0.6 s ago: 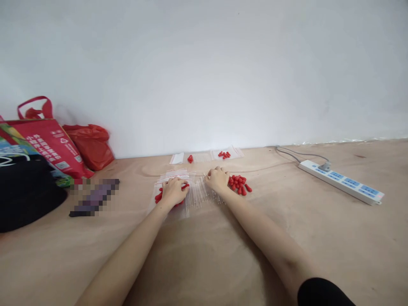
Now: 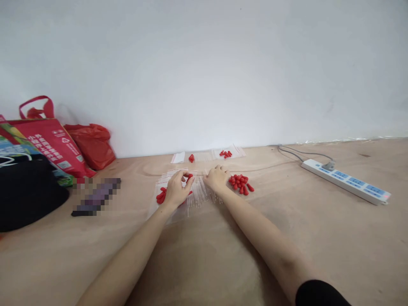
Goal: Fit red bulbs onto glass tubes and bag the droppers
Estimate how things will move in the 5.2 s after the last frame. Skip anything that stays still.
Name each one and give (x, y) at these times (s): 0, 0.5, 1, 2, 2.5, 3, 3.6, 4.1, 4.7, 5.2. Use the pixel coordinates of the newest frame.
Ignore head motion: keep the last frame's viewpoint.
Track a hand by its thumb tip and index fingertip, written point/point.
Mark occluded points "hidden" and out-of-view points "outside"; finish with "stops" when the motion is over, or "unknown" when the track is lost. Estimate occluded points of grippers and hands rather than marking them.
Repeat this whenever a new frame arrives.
red rubber bulb: (188, 176) (201, 209) (203, 206) (205, 211) (205, 213) (207, 214) (207, 210) (204, 213) (205, 211) (226, 172)
clear glass tube: hidden (220, 196) (216, 203) (214, 210) (215, 212) (216, 213) (214, 210) (215, 211) (215, 210) (232, 180)
left hand: (192, 178)/(191, 177) (206, 211)/(202, 210) (205, 208)/(208, 203) (207, 211)/(210, 213) (207, 213)/(211, 215) (211, 214)/(211, 216) (211, 210)/(212, 211) (207, 212)/(208, 214) (208, 211)/(210, 212) (196, 202)/(193, 193)
right hand: (207, 175)/(210, 175) (227, 203)/(220, 199) (223, 207)/(217, 204) (222, 211)/(213, 210) (224, 211)/(214, 210) (222, 213)/(219, 214) (218, 210)/(214, 212) (222, 211)/(220, 212) (220, 210)/(220, 214) (233, 183)/(231, 181)

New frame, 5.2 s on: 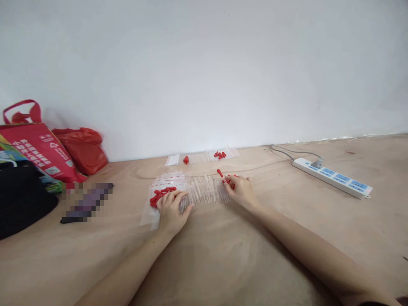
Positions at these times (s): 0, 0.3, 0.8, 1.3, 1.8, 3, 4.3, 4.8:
red rubber bulb: (181, 197) (180, 197) (182, 194) (193, 205) (196, 207) (199, 213) (219, 178) (219, 178)
clear glass tube: hidden hidden hidden hidden (214, 198) (209, 212) (224, 187) (223, 187)
left hand: (190, 204)/(187, 195) (181, 198)/(180, 195) (184, 194)/(184, 193) (194, 207)/(196, 207) (196, 207)/(200, 207) (201, 211)/(203, 215) (191, 205)/(191, 197) (189, 205)/(186, 199)
right hand: (226, 183)/(225, 182) (224, 188)/(223, 185) (216, 186)/(219, 186) (213, 188)/(217, 189) (215, 198)/(215, 200) (216, 211)/(215, 214) (226, 188)/(224, 189) (225, 185)/(225, 185)

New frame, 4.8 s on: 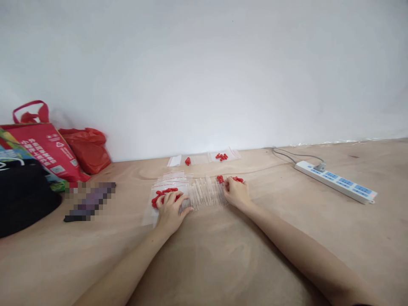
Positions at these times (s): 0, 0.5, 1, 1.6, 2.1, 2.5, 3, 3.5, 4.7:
red rubber bulb: hidden hidden hidden (237, 176) (227, 190) (216, 205) stops
clear glass tube: hidden hidden hidden hidden (198, 194) (205, 208) stops
left hand: (190, 206)/(188, 200) (186, 201)/(183, 197) (198, 184)/(195, 183) (198, 178)/(195, 181) (199, 192)/(200, 199) (201, 210)/(207, 207) (201, 210)/(207, 207) (203, 213)/(210, 210) (201, 212)/(206, 207)
right hand: (227, 187)/(227, 187) (232, 180)/(233, 178) (230, 179)/(229, 179) (236, 174)/(232, 172) (225, 191)/(223, 187) (217, 207)/(210, 206) (215, 210)/(209, 208) (215, 212)/(210, 213) (213, 210)/(212, 210)

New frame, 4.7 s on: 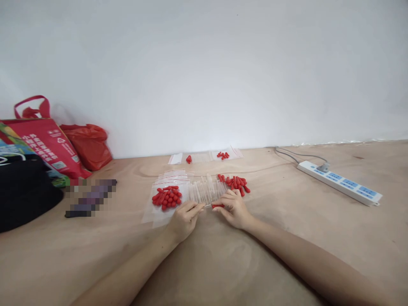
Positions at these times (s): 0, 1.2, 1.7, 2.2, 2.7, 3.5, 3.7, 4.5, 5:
red rubber bulb: (217, 207) (217, 212) (217, 214) (216, 207) (227, 173) (222, 176) (222, 176) hidden hidden
clear glass tube: (207, 207) (208, 212) (208, 215) (207, 207) (217, 189) (223, 190) hidden hidden hidden
left hand: (201, 210)/(207, 206) (202, 214)/(211, 211) (203, 216)/(211, 213) (204, 213)/(210, 205) (204, 211)/(205, 201) (196, 206)/(199, 204) (196, 207)/(197, 205) (214, 180)/(206, 181) (209, 180)/(205, 180)
right hand: (213, 209)/(212, 209) (213, 215)/(211, 215) (212, 217)/(211, 218) (212, 212)/(210, 210) (223, 175)/(224, 167) (225, 178)/(227, 177) (226, 180)/(228, 182) (224, 206)/(227, 206) (226, 202)/(222, 195)

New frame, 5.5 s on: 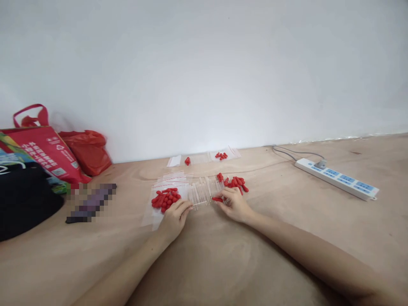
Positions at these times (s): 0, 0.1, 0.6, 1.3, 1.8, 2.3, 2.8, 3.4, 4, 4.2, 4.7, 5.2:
red rubber bulb: (217, 200) (217, 202) (216, 206) (216, 209) (217, 211) (217, 209) (217, 214) (214, 212) (235, 161) (226, 169) (222, 176) hidden
clear glass tube: (200, 203) (201, 204) (204, 206) (208, 209) (208, 211) (209, 211) (209, 214) (208, 212) (229, 175) (226, 185) (224, 190) hidden
left hand: (190, 207)/(193, 208) (191, 208)/(195, 207) (193, 209)/(200, 208) (199, 211)/(206, 210) (199, 213)/(205, 212) (203, 212)/(205, 213) (203, 213)/(206, 216) (203, 212)/(207, 216) (201, 211)/(203, 201) (201, 212)/(203, 205) (200, 212)/(202, 207) (210, 184)/(205, 185)
right hand: (217, 202)/(217, 202) (216, 205)/(216, 205) (216, 209)/(214, 208) (216, 211)/(211, 210) (216, 214)/(212, 213) (215, 212)/(215, 210) (213, 216)/(214, 215) (211, 213)/(210, 212) (230, 162)/(227, 158) (223, 172)/(221, 170) (222, 175)/(226, 171) (232, 181)/(235, 182)

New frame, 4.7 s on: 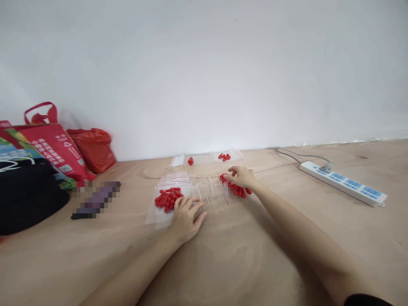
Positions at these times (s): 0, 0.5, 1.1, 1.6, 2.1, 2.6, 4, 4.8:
red rubber bulb: hidden (243, 181) (234, 196) (230, 195) (219, 206) (218, 208) (220, 212) (232, 179)
clear glass tube: hidden hidden hidden (205, 199) (209, 207) (211, 209) (212, 211) (218, 193)
left hand: (203, 212)/(205, 207) (213, 184)/(208, 186) (215, 181)/(207, 181) (200, 198)/(202, 200) (201, 209)/(207, 208) (202, 211)/(210, 209) (204, 212)/(212, 212) (206, 213)/(209, 200)
right hand: (225, 175)/(229, 172) (235, 182)/(238, 183) (233, 199)/(234, 200) (230, 199)/(227, 197) (221, 208)/(215, 207) (218, 210)/(214, 210) (215, 214)/(216, 214) (228, 182)/(225, 176)

